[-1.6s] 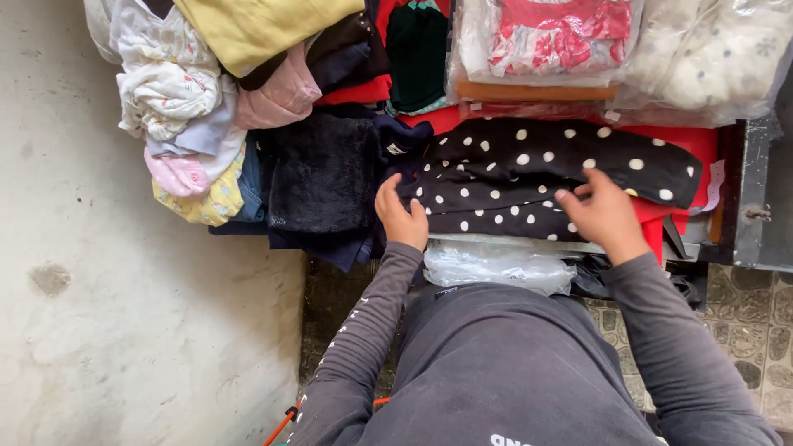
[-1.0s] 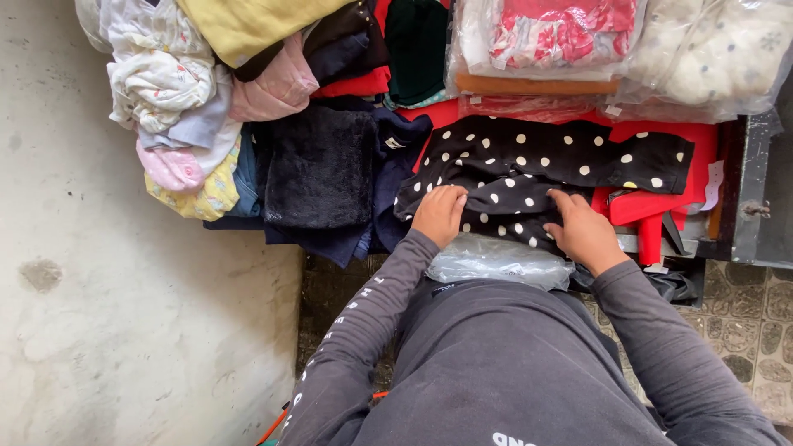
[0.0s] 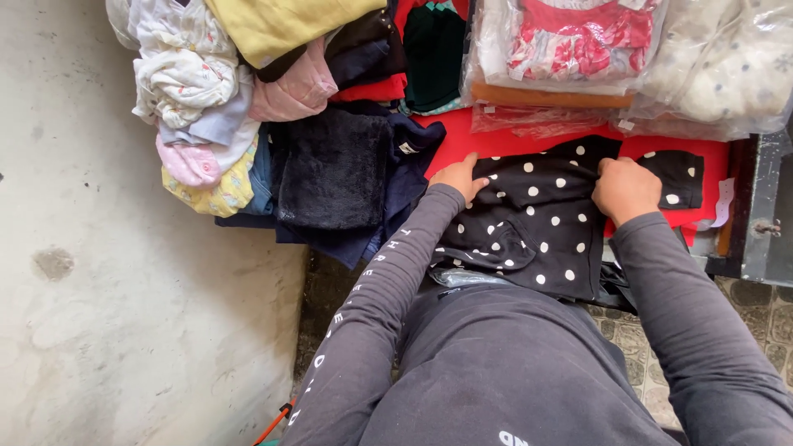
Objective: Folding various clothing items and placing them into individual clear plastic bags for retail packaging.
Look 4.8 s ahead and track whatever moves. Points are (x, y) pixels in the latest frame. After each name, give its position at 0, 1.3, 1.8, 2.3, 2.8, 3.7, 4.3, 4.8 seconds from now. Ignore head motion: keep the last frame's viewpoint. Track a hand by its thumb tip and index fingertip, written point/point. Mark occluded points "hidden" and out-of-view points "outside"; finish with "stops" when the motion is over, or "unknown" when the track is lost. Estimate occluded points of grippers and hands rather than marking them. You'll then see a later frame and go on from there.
black polka-dot shirt: (539, 213) (525, 203) (524, 198) (519, 188) (517, 186) (523, 183) (522, 183) (519, 188)
left hand: (487, 175)/(474, 156) (498, 172)/(498, 148) (487, 171)/(480, 143) (481, 202)/(466, 158) (454, 259)/(448, 243) (425, 210)/(425, 210) (429, 215)/(428, 217) (432, 214)/(429, 207)
right hand: (606, 181)/(603, 175) (574, 212)/(568, 187) (549, 183)/(568, 158) (541, 201)/(569, 168) (538, 259)/(537, 239) (604, 270)/(589, 266) (585, 261)/(589, 258) (585, 224)/(598, 212)

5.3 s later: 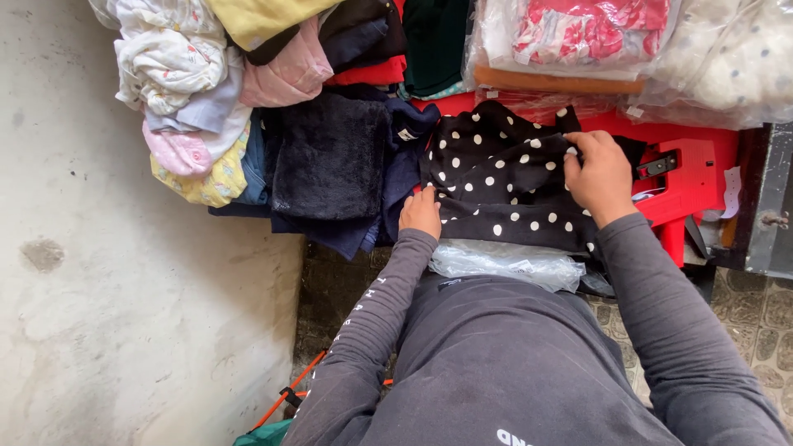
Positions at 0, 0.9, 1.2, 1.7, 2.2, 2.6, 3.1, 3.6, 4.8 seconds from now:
black polka-dot shirt: (520, 180) (518, 182) (517, 183) (524, 181) (525, 181) (521, 179) (527, 180) (523, 179) (525, 200)
left hand: (438, 204)/(432, 191) (469, 219)/(468, 209) (466, 226)/(466, 211) (448, 205)/(440, 181) (432, 207)/(427, 203) (444, 215)/(446, 206) (445, 235)/(447, 227) (479, 149)/(475, 144) (439, 188)/(433, 177)
right hand: (567, 161)/(569, 142) (548, 149)/(546, 136) (549, 154)/(546, 139) (605, 147)/(600, 148) (624, 200)/(610, 186) (598, 226)/(587, 217) (590, 248)/(585, 238) (570, 161)/(583, 129) (535, 210)/(538, 199)

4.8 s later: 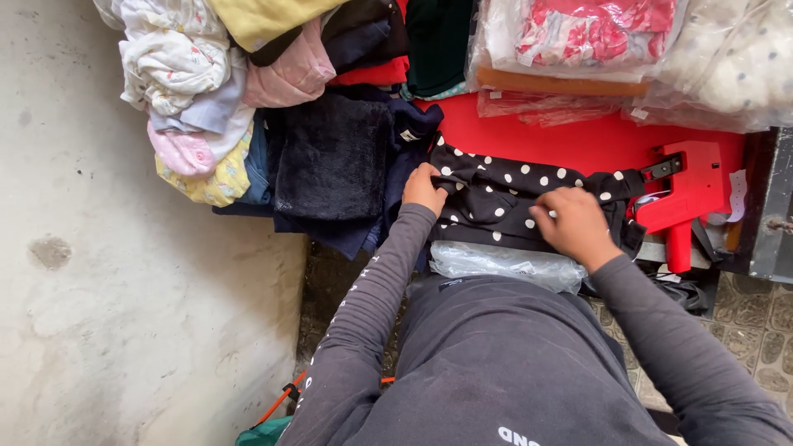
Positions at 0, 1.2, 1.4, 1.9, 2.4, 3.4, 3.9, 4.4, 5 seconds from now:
black polka-dot shirt: (527, 202) (529, 205) (527, 209) (527, 209) (532, 206) (536, 201) (536, 203) (532, 201) (571, 204)
left hand: (441, 189)/(435, 178) (483, 192)/(484, 168) (468, 204)/(466, 192) (469, 195)/(469, 192) (481, 172)/(486, 156) (472, 180)/(457, 148) (444, 152)/(448, 135) (488, 209)/(490, 183) (507, 206)/(510, 181)
right hand: (537, 213)/(540, 202) (559, 222)/(573, 198) (577, 214)/(595, 188) (578, 219)/(575, 220) (612, 193)/(599, 171) (573, 202)/(593, 173) (590, 201)/(606, 177) (612, 214)/(639, 224) (649, 200)/(674, 186)

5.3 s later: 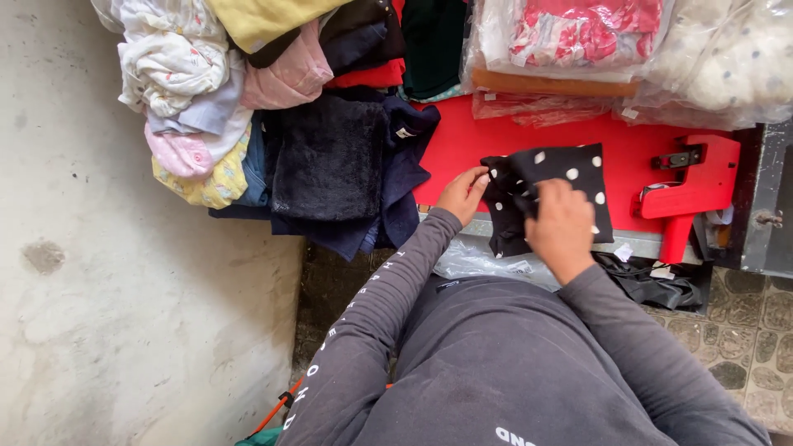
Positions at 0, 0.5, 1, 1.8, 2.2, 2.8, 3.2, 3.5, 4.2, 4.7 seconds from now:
black polka-dot shirt: (548, 198) (549, 194) (549, 195) (521, 184) (522, 184) (580, 168) stops
clear plastic bag with label: hidden hidden hidden hidden hidden hidden (506, 259) (513, 238) (515, 202) (517, 194)
left hand: (486, 178)/(489, 166) (517, 163)/(502, 142) (499, 171)/(493, 161) (483, 157)/(467, 151) (478, 192)/(466, 186) (489, 253)/(491, 251) (491, 251)/(489, 246) (497, 224)/(481, 191) (481, 188)/(490, 193) (440, 156)/(443, 148)
right hand: (540, 218)/(546, 186) (507, 237)/(515, 199) (539, 234)/(524, 219) (567, 168)/(576, 165) (562, 192)/(574, 193) (570, 217)/(571, 210) (527, 263)/(531, 260) (550, 213)/(552, 211) (584, 182)/(592, 170) (595, 242)/(577, 241)

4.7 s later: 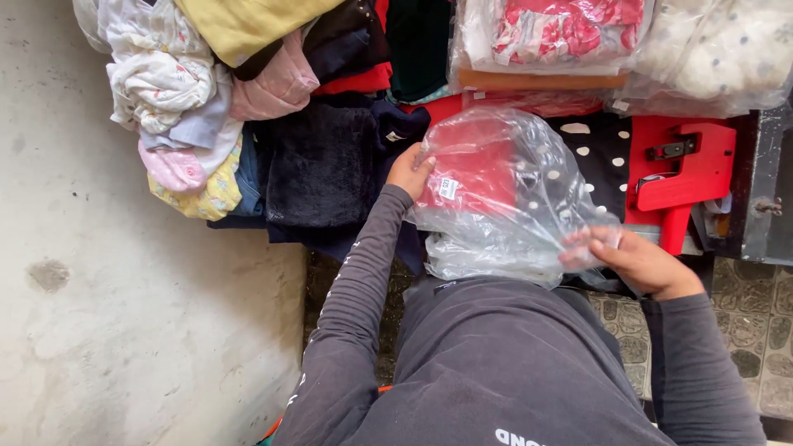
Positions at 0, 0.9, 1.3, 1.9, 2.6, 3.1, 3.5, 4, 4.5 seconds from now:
black polka-dot shirt: (574, 168) (574, 168) (574, 168) (574, 168) (573, 167) (628, 161) (623, 179) (527, 201) (552, 188)
clear plastic bag with label: (511, 192) (514, 184) (570, 196) (521, 164) (495, 169) (511, 166) (503, 168) (529, 154) (527, 158)
left hand: (432, 157)/(434, 149) (483, 156)/(470, 125) (489, 206)/(484, 165) (502, 253)/(520, 228) (445, 183)/(443, 175) (469, 196)/(464, 193) (486, 211)/(505, 203) (524, 195)/(528, 147) (519, 211)/(543, 190)
right hand: (590, 238)/(573, 237) (575, 156)/(565, 157) (632, 190)/(642, 192) (600, 148)/(590, 146) (530, 173)/(594, 143) (632, 171)/(657, 148) (635, 193)/(624, 195) (535, 227)/(552, 186) (556, 198)/(581, 176)

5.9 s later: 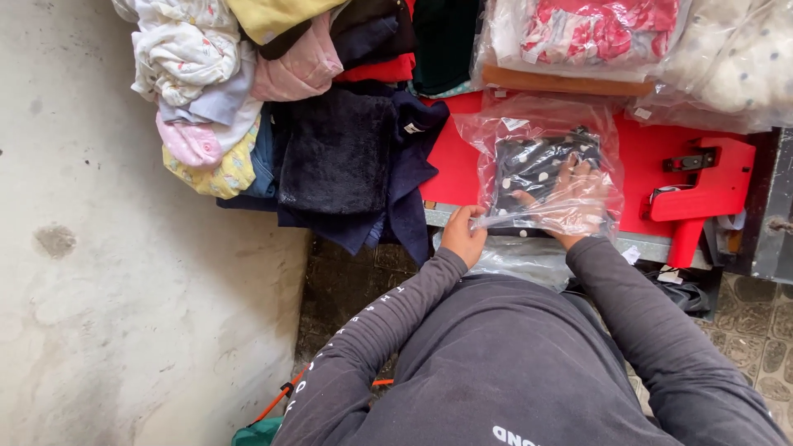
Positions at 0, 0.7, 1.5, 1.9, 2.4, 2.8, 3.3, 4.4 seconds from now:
black polka-dot shirt: (545, 182) (531, 194) (551, 152) (542, 158) (539, 152) (541, 150) (544, 149) (639, 148)
clear plastic bag with label: (545, 170) (543, 184) (540, 180) (540, 183) (540, 181) (541, 179) (540, 174) (630, 180)
left hand: (481, 231)/(483, 213) (481, 229)/(469, 204) (466, 241)/(473, 207) (486, 246)/(482, 204) (504, 248)/(481, 228) (499, 200)/(494, 176) (527, 204)/(521, 162) (506, 166)/(506, 150)
right hand: (516, 198)/(565, 157) (526, 223)/(562, 190) (560, 208)/(564, 171) (513, 211)/(506, 176) (504, 196)/(518, 159) (500, 204)/(523, 167) (560, 187)/(556, 182) (600, 173)/(632, 174)

